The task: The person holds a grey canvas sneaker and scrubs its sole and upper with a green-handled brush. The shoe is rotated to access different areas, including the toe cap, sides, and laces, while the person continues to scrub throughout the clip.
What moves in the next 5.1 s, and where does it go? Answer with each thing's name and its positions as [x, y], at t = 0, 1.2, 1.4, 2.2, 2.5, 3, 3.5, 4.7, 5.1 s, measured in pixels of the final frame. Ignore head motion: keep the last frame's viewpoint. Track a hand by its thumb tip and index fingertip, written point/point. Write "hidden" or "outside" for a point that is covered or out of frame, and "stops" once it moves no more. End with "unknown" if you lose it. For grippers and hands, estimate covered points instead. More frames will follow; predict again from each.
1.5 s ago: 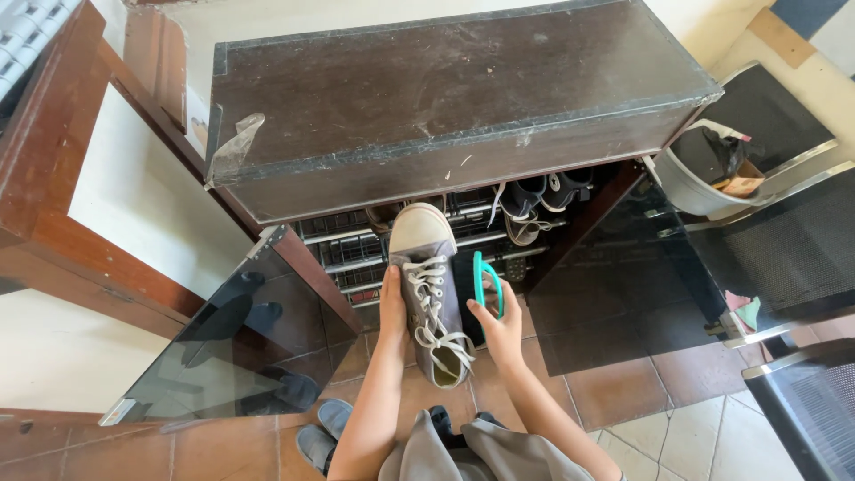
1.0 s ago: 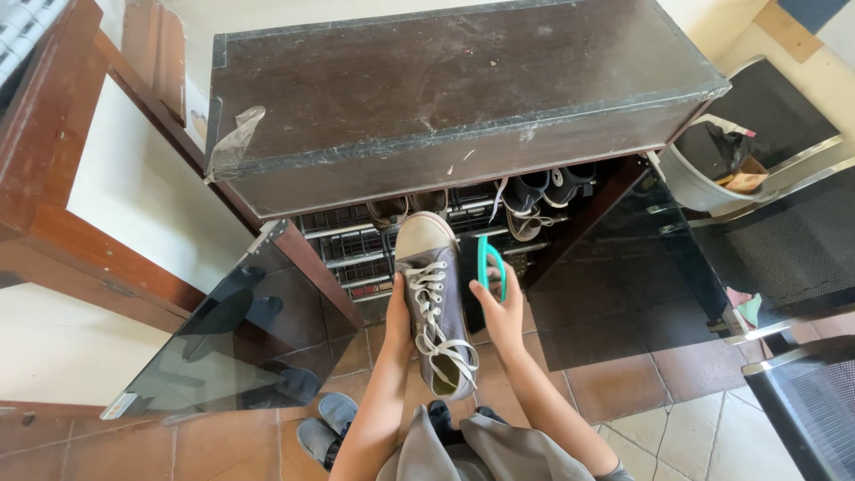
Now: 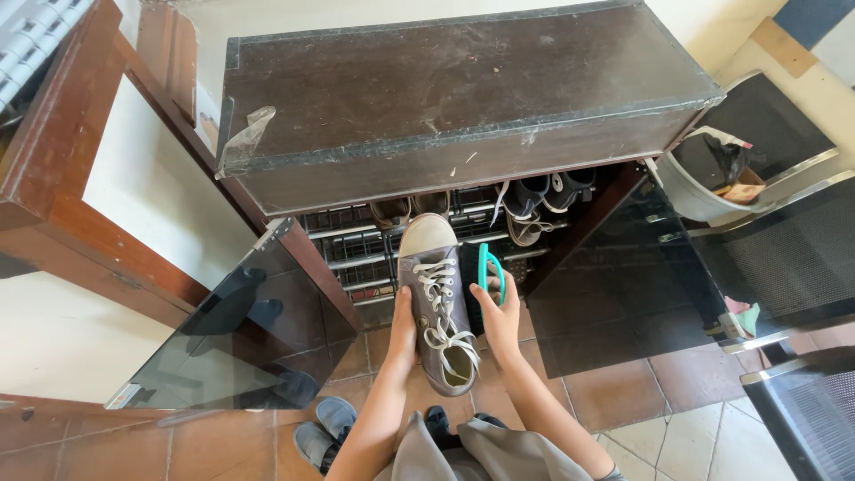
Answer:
grey canvas sneaker with white laces: [437, 303] [419, 291] [434, 299] [452, 297] [453, 289] [464, 296] [467, 293] [457, 283] [464, 294]
green-handled scrub brush: [482, 285] [465, 307] [475, 289] [492, 275] [497, 282] [505, 279] [509, 300] [503, 298] [516, 272]
left hand: [413, 274]/[409, 274] [396, 281]/[401, 286] [417, 283]/[417, 276] [439, 283]/[434, 275] [436, 271]/[424, 270] [445, 274]/[433, 268] [447, 271]/[436, 266] [440, 269]/[431, 256] [446, 279]/[438, 265]
right hand: [473, 285]/[489, 267] [460, 310]/[470, 288] [467, 296]/[481, 273] [484, 281]/[499, 256] [489, 282]/[499, 265] [501, 279]/[508, 264] [504, 299]/[512, 281] [497, 297]/[507, 281] [510, 270]/[523, 254]

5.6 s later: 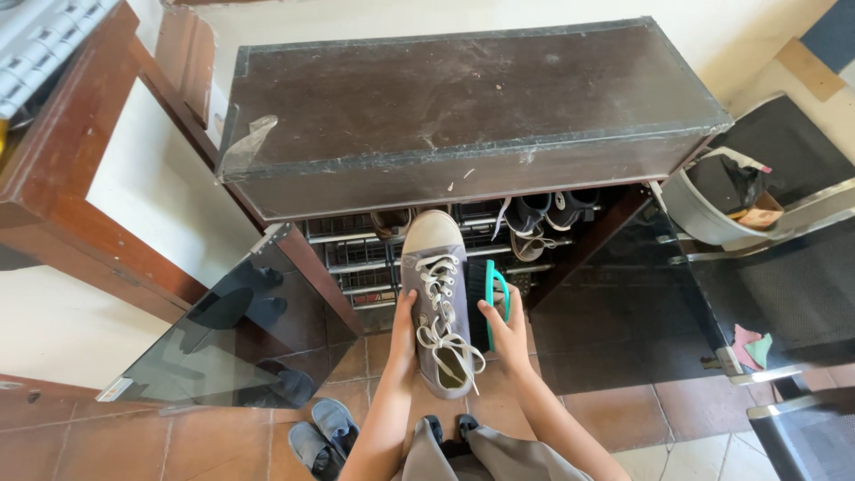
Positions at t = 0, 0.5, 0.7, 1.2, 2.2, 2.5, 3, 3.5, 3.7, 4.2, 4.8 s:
grey canvas sneaker with white laces: [438, 303] [416, 305] [421, 312] [414, 299] [426, 309] [412, 299] [420, 305] [415, 302] [418, 300] [403, 294] [410, 296]
green-handled scrub brush: [486, 303] [463, 310] [469, 297] [463, 313] [473, 293] [463, 312] [467, 307] [461, 311] [465, 308] [460, 321] [465, 313]
left hand: [417, 288]/[416, 275] [397, 288]/[399, 277] [402, 291]/[403, 282] [392, 288]/[396, 281] [407, 289]/[408, 279] [391, 287]/[393, 280] [401, 297]/[402, 287] [390, 301]/[395, 295] [402, 308]/[398, 293] [380, 300]/[398, 288] [389, 300]/[416, 295]
right hand: [482, 300]/[494, 286] [459, 309]/[471, 296] [463, 294]/[476, 282] [454, 313]/[466, 297] [468, 295]/[479, 273] [450, 319]/[461, 290] [458, 309]/[468, 287] [453, 315]/[463, 291] [458, 310]/[466, 290] [456, 326]/[459, 302] [457, 306]/[465, 293]

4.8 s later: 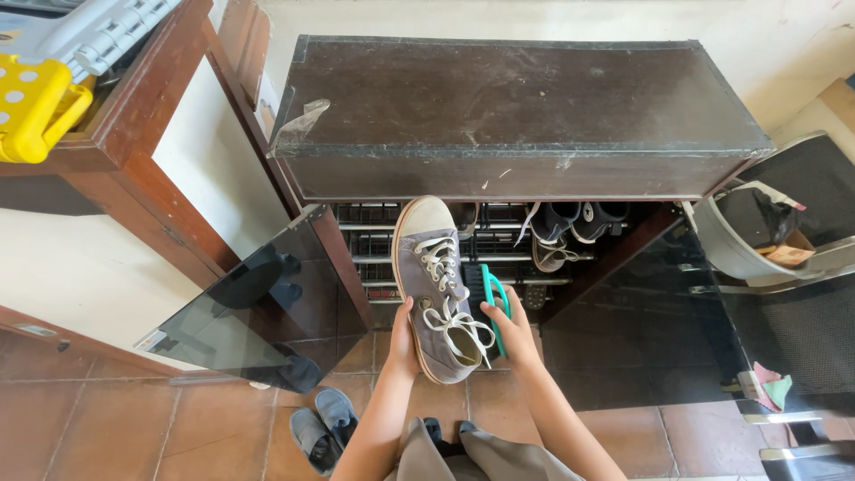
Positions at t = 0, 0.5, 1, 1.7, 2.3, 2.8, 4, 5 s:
left hand: [414, 290]/[439, 289] [417, 287]/[440, 287] [416, 285]/[437, 285] [412, 285]/[433, 283] [414, 288]/[435, 284] [423, 288]/[444, 285] [427, 302]/[450, 304] [433, 302]/[421, 281]

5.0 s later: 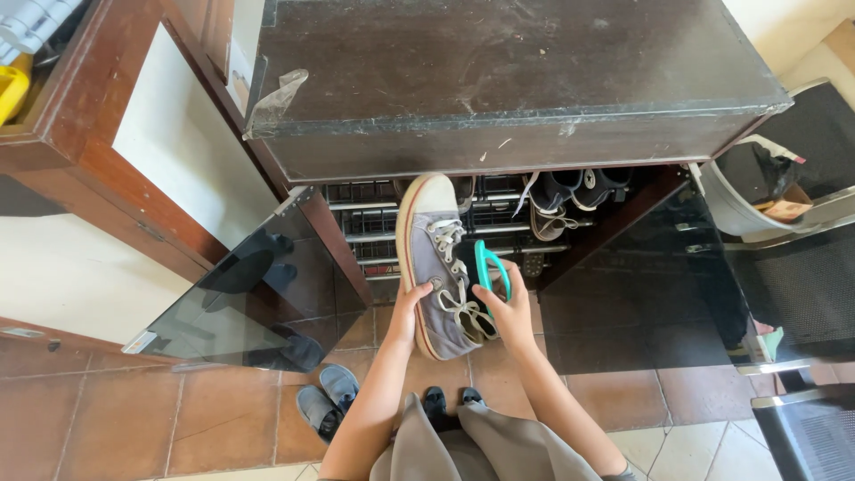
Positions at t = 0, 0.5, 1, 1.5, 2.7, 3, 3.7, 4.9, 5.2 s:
grey canvas sneaker with white laces: [436, 267] [456, 279] [448, 269] [445, 269] [458, 275] [470, 275] [497, 270] [515, 272] [499, 271]
green-handled scrub brush: [484, 281] [500, 260] [481, 276] [470, 293] [485, 294] [499, 295] [533, 299] [549, 293] [532, 298]
left hand: [433, 283]/[419, 260] [442, 285]/[438, 268] [446, 274]/[425, 250] [445, 272]/[422, 245] [463, 290]/[437, 253] [478, 291]/[449, 254] [506, 280]/[474, 253] [528, 290]/[490, 256] [510, 289]/[476, 256]
right hand: [477, 286]/[491, 265] [493, 263]/[506, 239] [473, 286]/[492, 256] [460, 299]/[478, 270] [475, 300]/[492, 270] [489, 302]/[506, 272] [521, 306]/[543, 271] [541, 298]/[560, 265] [524, 304]/[542, 272]

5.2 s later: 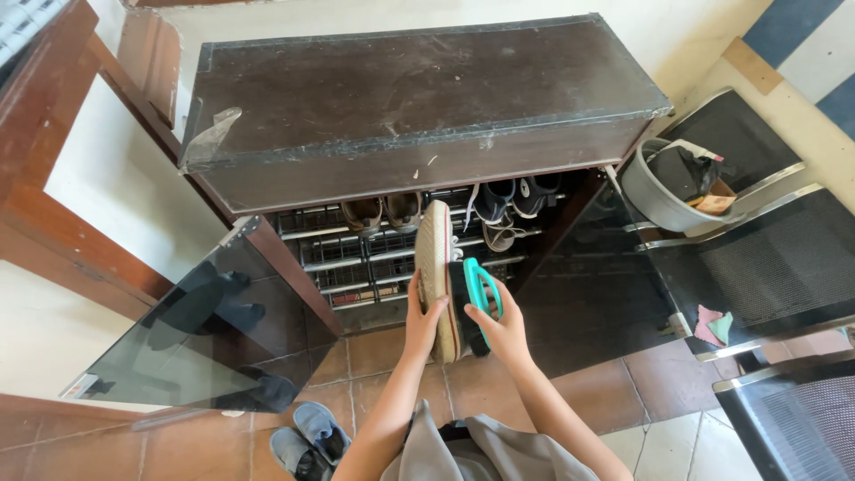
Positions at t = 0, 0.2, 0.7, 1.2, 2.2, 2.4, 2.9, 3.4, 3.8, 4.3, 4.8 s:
grey canvas sneaker with white laces: [440, 279] [442, 283] [406, 279] [433, 284] [450, 274] [457, 273] [465, 265] [461, 276] [458, 283] [451, 298] [439, 308]
green-handled scrub brush: [474, 302] [471, 282] [439, 299] [460, 269] [480, 270] [489, 260] [487, 256] [482, 259] [485, 274] [479, 287] [472, 321]
left hand: [449, 294]/[418, 268] [440, 298]/[420, 267] [406, 297]/[385, 266] [425, 298]/[412, 270] [448, 275]/[433, 262] [461, 271]/[441, 260] [469, 260]/[447, 251] [458, 269]/[441, 263] [461, 277]/[437, 267] [460, 292]/[432, 281] [446, 303]/[420, 294]
right hand: [466, 309]/[481, 277] [463, 285]/[481, 256] [433, 303]/[446, 276] [452, 271]/[465, 245] [473, 271]/[485, 246] [480, 260]/[495, 239] [479, 255]/[495, 234] [475, 258]/[486, 241] [472, 271]/[488, 253] [468, 287]/[484, 266] [464, 326]/[477, 295]

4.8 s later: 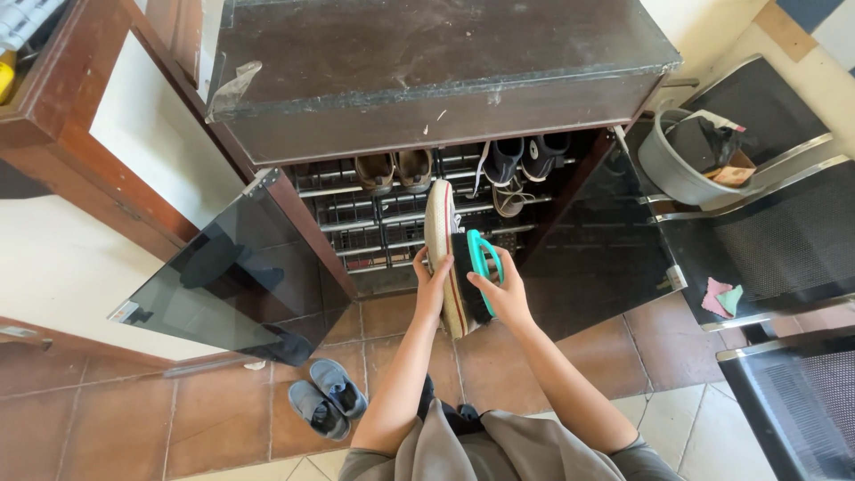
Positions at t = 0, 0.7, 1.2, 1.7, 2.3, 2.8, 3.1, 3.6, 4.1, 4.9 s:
grey canvas sneaker with white laces: [445, 259] [442, 278] [424, 277] [427, 271] [450, 272] [446, 275] [433, 270] [424, 267] [439, 270] [424, 259]
green-handled scrub brush: [477, 273] [478, 292] [459, 288] [461, 282] [488, 293] [486, 286] [478, 298] [471, 307] [481, 294] [474, 306]
left hand: [452, 252]/[428, 247] [450, 279]/[424, 263] [433, 277]/[409, 263] [434, 273]/[408, 259] [460, 273]/[431, 255] [460, 283]/[427, 263] [450, 278]/[409, 257] [436, 272]/[402, 256] [436, 286]/[417, 261] [440, 267]/[398, 260]
right hand: [468, 276]/[482, 249] [467, 297]/[484, 266] [449, 293]/[466, 264] [453, 285]/[467, 257] [476, 298]/[494, 265] [475, 290]/[495, 259] [467, 307]/[486, 275] [464, 321]/[482, 285] [473, 300]/[488, 267] [461, 318]/[480, 281]

